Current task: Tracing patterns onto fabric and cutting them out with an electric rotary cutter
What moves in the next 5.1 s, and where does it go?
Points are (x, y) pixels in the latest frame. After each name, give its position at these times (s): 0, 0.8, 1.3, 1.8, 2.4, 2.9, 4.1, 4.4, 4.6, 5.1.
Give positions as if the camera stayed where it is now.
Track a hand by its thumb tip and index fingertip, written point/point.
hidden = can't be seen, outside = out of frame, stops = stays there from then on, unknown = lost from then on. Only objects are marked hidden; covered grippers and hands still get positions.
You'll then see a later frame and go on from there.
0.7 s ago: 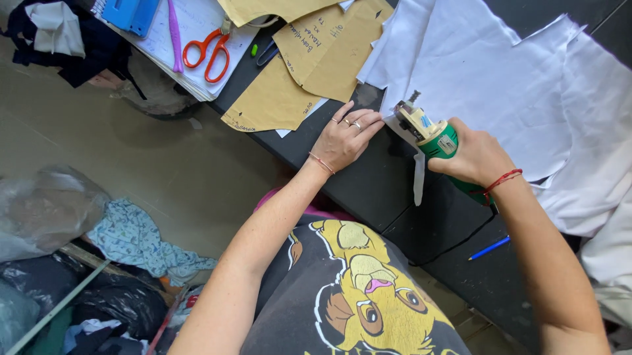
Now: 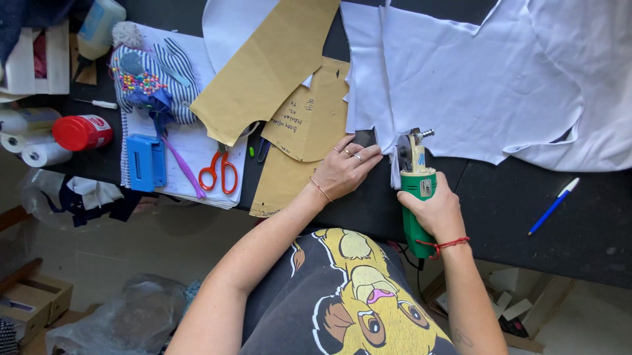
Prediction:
green electric rotary cutter: (418, 189) (395, 181) (396, 165) (416, 144) (436, 116) (427, 115) (455, 51) (535, 175) (564, 234) (602, 265)
white bodysuit-shaped fabric piece: (474, 87) (474, 87) (474, 87) (474, 87) (474, 87) (474, 87) (474, 87) (474, 87) (501, 89) (470, 119)
large white fabric scrap with tail: (371, 84) (374, 57) (374, 48) (370, 53) (370, 53) (371, 52) (373, 33) (386, 156) stops
left hand: (370, 162)/(380, 156) (366, 134)/(363, 137) (364, 129)/(362, 134) (364, 131)/(360, 134) (363, 133)/(360, 136) (363, 132)/(358, 135) (320, 101)/(319, 106) (404, 152)/(411, 155) (481, 188)/(488, 179) (459, 192)/(473, 192)
right hand: (397, 193)/(422, 184) (378, 168)/(402, 176) (383, 147)/(405, 164) (394, 131)/(423, 139) (411, 107)/(443, 111) (401, 105)/(432, 111) (440, 36)/(456, 38) (526, 170)/(534, 161) (556, 231)/(561, 223) (592, 262)/(599, 251)

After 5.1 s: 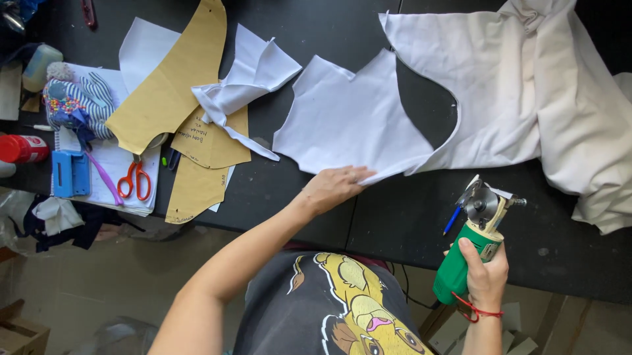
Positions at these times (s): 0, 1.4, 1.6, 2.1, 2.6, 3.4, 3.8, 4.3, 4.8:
green electric rotary cutter: (475, 243) (346, 214) (336, 207) (315, 184) (325, 165) (297, 157) (291, 146) (292, 138) (475, 233)
white bodysuit-shaped fabric piece: (354, 120) (304, 178) stops
narrow white fabric scrap: hidden hidden hidden hidden hidden hidden hidden (324, 123) (341, 122)
triangular white fabric scrap: (415, 158) (346, 161) stops
left hand: (352, 186)/(366, 186) (339, 205)/(344, 195) (338, 205)/(343, 196) (337, 204)/(339, 196) (292, 170)/(291, 158) (295, 171)/(292, 155) (294, 170)/(291, 155) (294, 172)/(292, 157) (344, 128)/(331, 104)
right hand: (462, 239)/(476, 231) (356, 216)/(383, 208) (349, 206)/(378, 199) (337, 178)/(368, 172) (366, 172)/(382, 159) (330, 165)/(359, 151) (322, 146)/(351, 140) (335, 136)/(355, 125) (465, 239)/(502, 240)

